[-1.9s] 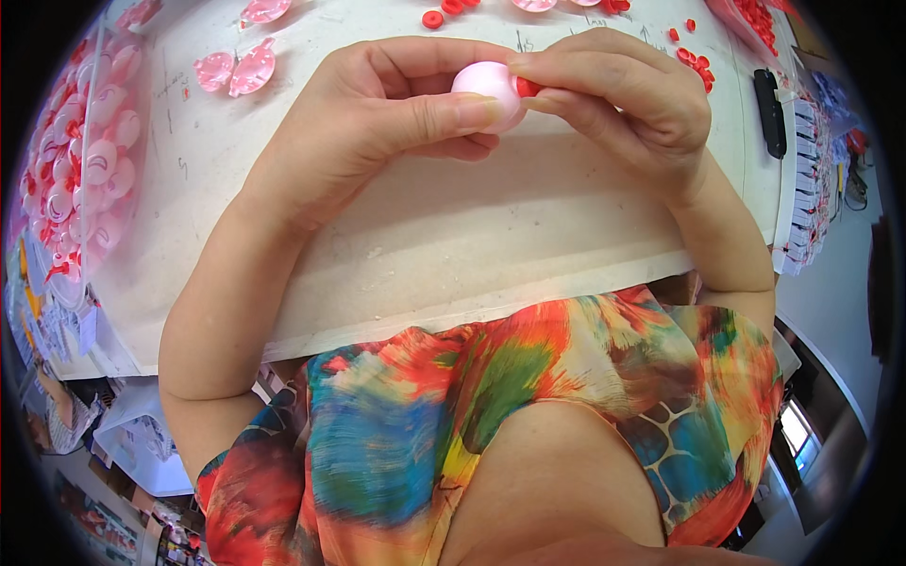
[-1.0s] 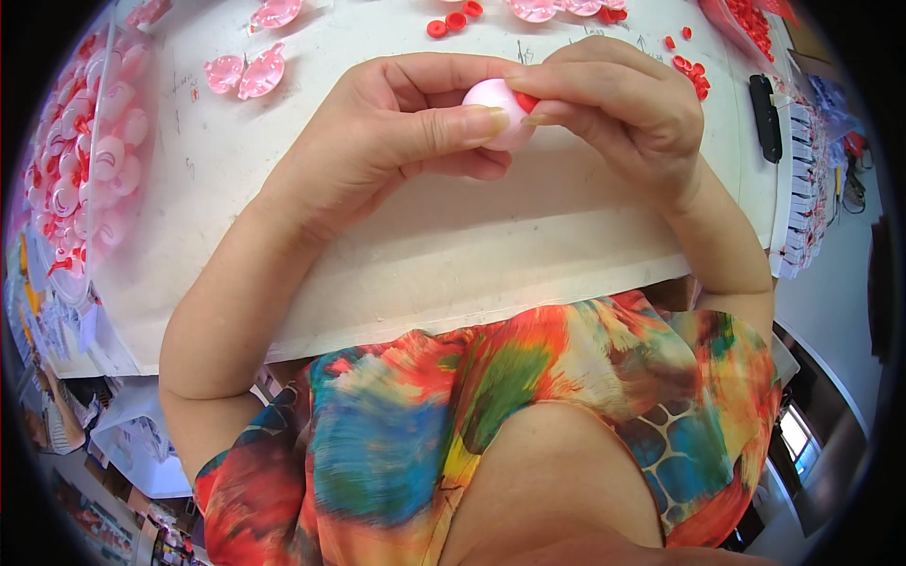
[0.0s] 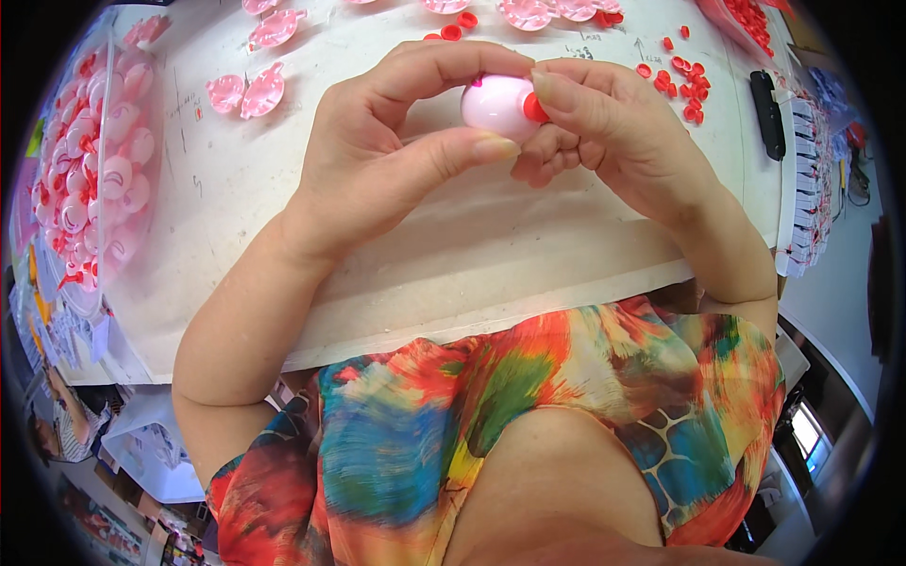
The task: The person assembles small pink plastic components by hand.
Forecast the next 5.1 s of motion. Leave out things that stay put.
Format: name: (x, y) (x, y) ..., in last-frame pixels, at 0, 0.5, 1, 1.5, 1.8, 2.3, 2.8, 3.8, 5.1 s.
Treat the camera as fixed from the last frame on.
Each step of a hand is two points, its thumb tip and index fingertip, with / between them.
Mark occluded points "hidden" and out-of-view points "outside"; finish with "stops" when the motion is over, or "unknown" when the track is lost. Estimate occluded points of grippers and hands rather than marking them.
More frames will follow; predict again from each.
pink plastic ball: (500, 108) (493, 90) (478, 80) (466, 100) (480, 99) (452, 68) (450, 65) (463, 78) hidden
small red cap: (535, 108) (519, 66) (484, 47) hidden hidden hidden hidden hidden hidden
red plastic stem: hidden hidden hidden hidden hidden hidden outside (526, 65) (539, 68)
left hand: (496, 144)/(503, 57) (498, 114)/(502, 53) (460, 75)/(490, 39) (440, 86)/(463, 47) (463, 95)/(481, 52) (405, 42)/(462, 30) (406, 39)/(459, 23) (452, 57)/(481, 40) unknown
right hand: (545, 73)/(500, 115) (557, 44)/(501, 100) (528, 122)/(539, 79) (518, 132)/(523, 109) (542, 102)/(538, 77) outside outside (552, 80)/(534, 49) (550, 76)/(541, 68)

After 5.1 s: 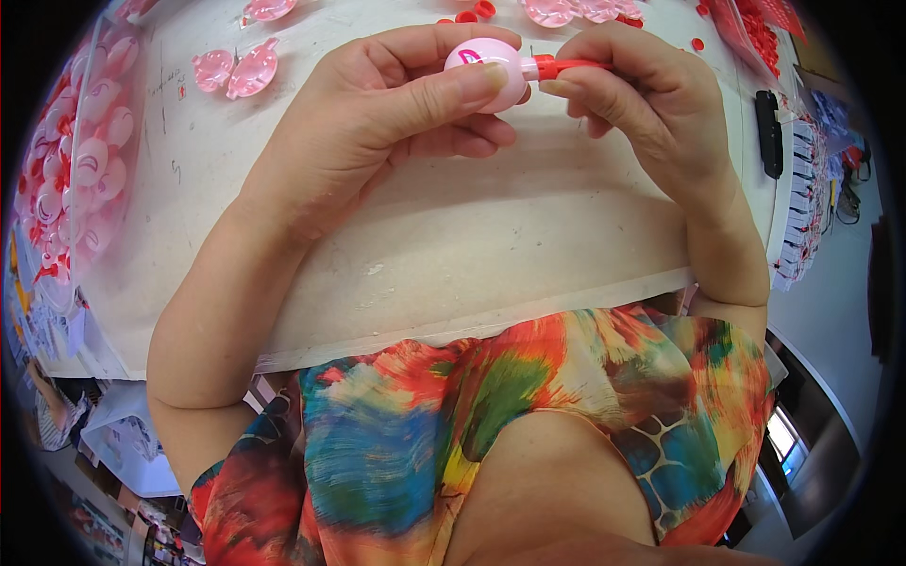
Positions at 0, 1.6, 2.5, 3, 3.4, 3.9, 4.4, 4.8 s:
red plastic stem: (558, 67) outside hidden hidden hidden hidden hidden hidden
pink half shell: hidden hidden hidden outside (507, 60) (515, 33) (448, 5) (467, 11)
right hand: (569, 76)/(559, 67) (563, 42)/(551, 44) (520, 89)/(521, 80) (536, 64)/(519, 48) (560, 31)/(520, 21) (549, 73)/(561, 57) outside outside

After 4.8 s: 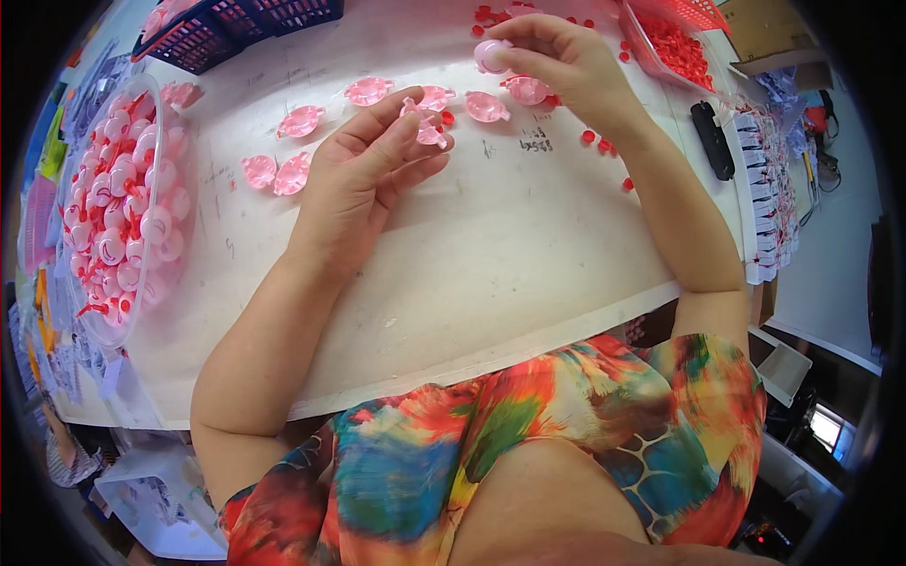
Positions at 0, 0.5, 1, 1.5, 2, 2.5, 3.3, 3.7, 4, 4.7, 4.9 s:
pink half shell: (428, 126) (437, 131) (448, 146) (452, 154) (429, 132) (438, 139) (444, 141) (446, 147) (441, 147) (431, 154) (433, 144)
pink half shell: (493, 55) (472, 119) (466, 142) (477, 149) (464, 114) (490, 95) (476, 144) (476, 145) (467, 146) hidden hidden
left hand: (412, 114)/(425, 101) (426, 121)/(442, 104) (424, 123)/(448, 114) (435, 131)/(450, 117) (393, 113)/(437, 107) (426, 127)/(442, 109) (451, 155)/(450, 115) (454, 161)/(454, 120) (450, 161)/(450, 119) (444, 178)/(432, 118) (442, 168)/(432, 118)
right hand: (502, 61)/(493, 48) (484, 120)/(477, 107) (475, 148)/(466, 134) (489, 121)/(470, 129) (487, 121)/(465, 110) (509, 92)/(495, 75) (493, 145)/(475, 117) (498, 141)/(476, 113) (491, 146)/(472, 114) (490, 134)/(480, 127) (578, 50)/(571, 33)

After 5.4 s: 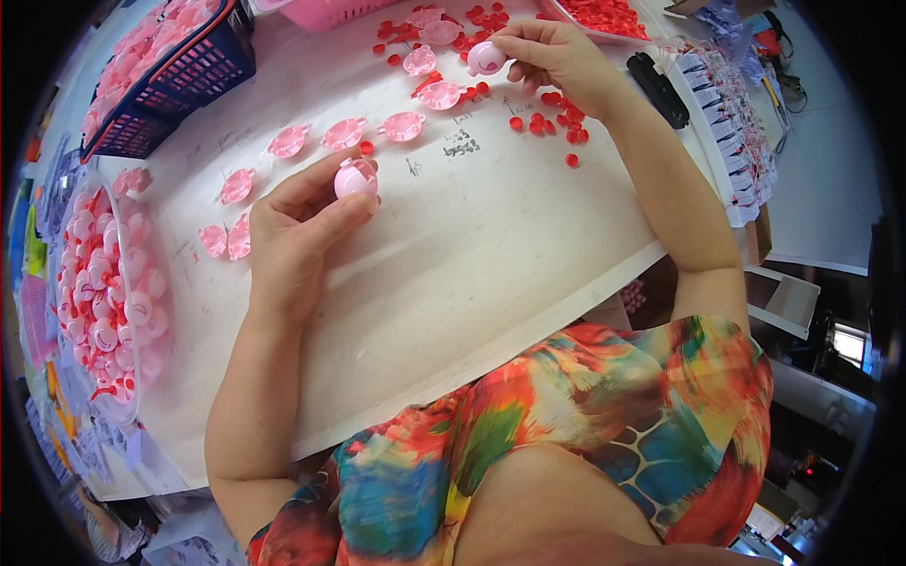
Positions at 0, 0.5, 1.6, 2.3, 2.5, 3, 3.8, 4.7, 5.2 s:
pink half shell: (355, 181) (368, 175) (373, 181) (377, 183) (388, 195) (355, 212) (354, 209) (394, 228) (400, 235)
pink half shell: (486, 58) (463, 162) (394, 173) (395, 182) (400, 197) (366, 212) (366, 202) (400, 218) (405, 224)
small red cap: hidden hidden hidden hidden hidden hidden (446, 153) (416, 199) (422, 210)
left hand: (365, 200)/(358, 158) (371, 187)/(367, 149) (384, 205)/(376, 147) (391, 202)/(389, 152) (388, 206)/(392, 161) (344, 221)/(359, 176) (343, 203)/(367, 167) (394, 235)/(408, 185) (406, 245)/(410, 192)
right hand: (498, 46)/(489, 48) (450, 132)/(451, 138) (410, 186)/(398, 147) (424, 193)/(416, 165) (431, 210)/(423, 180) (550, 62)/(548, 53) (454, 149)/(451, 140) (432, 198)/(416, 184) (439, 211)/(420, 196)

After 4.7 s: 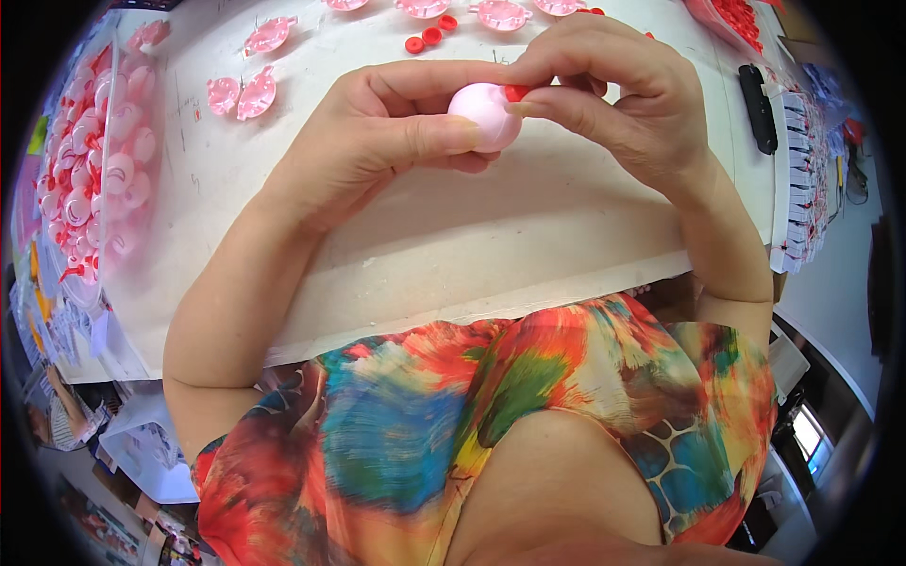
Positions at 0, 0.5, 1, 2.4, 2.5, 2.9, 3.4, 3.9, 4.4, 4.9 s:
pink half shell: (476, 120) (479, 131) (483, 129) (479, 134) (480, 136) (474, 141) (481, 139) stops
pink half shell: (487, 110) (489, 120) (492, 118) (488, 122) (490, 125) (482, 130) (491, 128) (485, 131) (491, 120) (489, 125)
small red cap: (515, 95) (516, 111) (515, 104) (520, 113) (521, 118) (510, 118) (520, 117) (509, 121) (521, 109) (521, 112)
left hand: (484, 126)/(501, 79) (491, 145)/(501, 88) (496, 140)/(501, 90) (489, 141)/(504, 98) (491, 147)/(504, 101) (485, 151)/(501, 106) (492, 150)/(506, 101) (487, 161)/(500, 107) (492, 147)/(511, 94) (490, 145)/(511, 100)
right hand: (536, 102)/(522, 79) (534, 120)/(521, 94) (533, 115)/(513, 89) (539, 123)/(519, 93) (540, 125)/(519, 95) (529, 127)/(505, 104) (538, 125)/(523, 95) (530, 132)/(506, 109) (541, 128)/(514, 89) (540, 123)/(521, 95)

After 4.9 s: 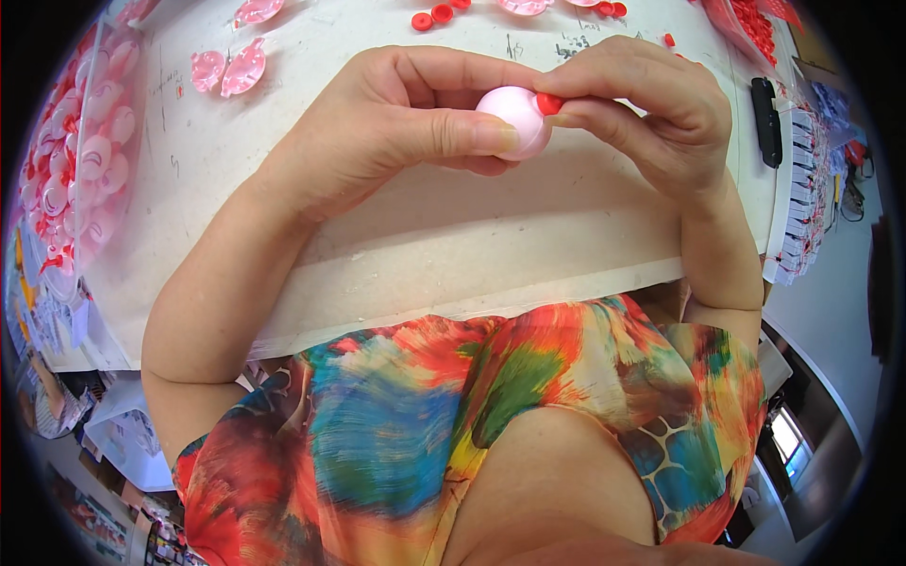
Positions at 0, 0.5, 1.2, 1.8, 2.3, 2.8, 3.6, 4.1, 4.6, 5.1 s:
pink half shell: (504, 125) (504, 133) (496, 139) (500, 124) (499, 132) (500, 133) (504, 126) (506, 129) (510, 90) (505, 90)
pink half shell: (515, 113) (514, 121) (502, 126) (510, 113) (508, 120) (510, 124) (514, 114) (517, 118) (521, 82) (526, 93)
small red cap: (549, 103) (548, 114) (530, 123) (547, 106) (544, 115) (547, 121) (552, 106) (554, 116) (538, 60) (546, 107)
left hand: (520, 136)/(537, 89) (520, 145)/(538, 96) (512, 154)/(528, 103) (515, 141)/(530, 87) (512, 155)/(529, 95) (515, 154)/(528, 95) (513, 132)/(519, 82) (513, 141)/(518, 92) (528, 111)/(538, 51) (503, 128)/(526, 15)
right hand: (567, 117)/(553, 86) (561, 130)/(554, 95) (546, 139)/(532, 103) (562, 118)/(551, 88) (562, 128)/(543, 94) (560, 134)/(540, 97) (560, 116)/(554, 85) (568, 130)/(550, 96) (627, 86)/(587, 26) (561, 83)/(512, 82)

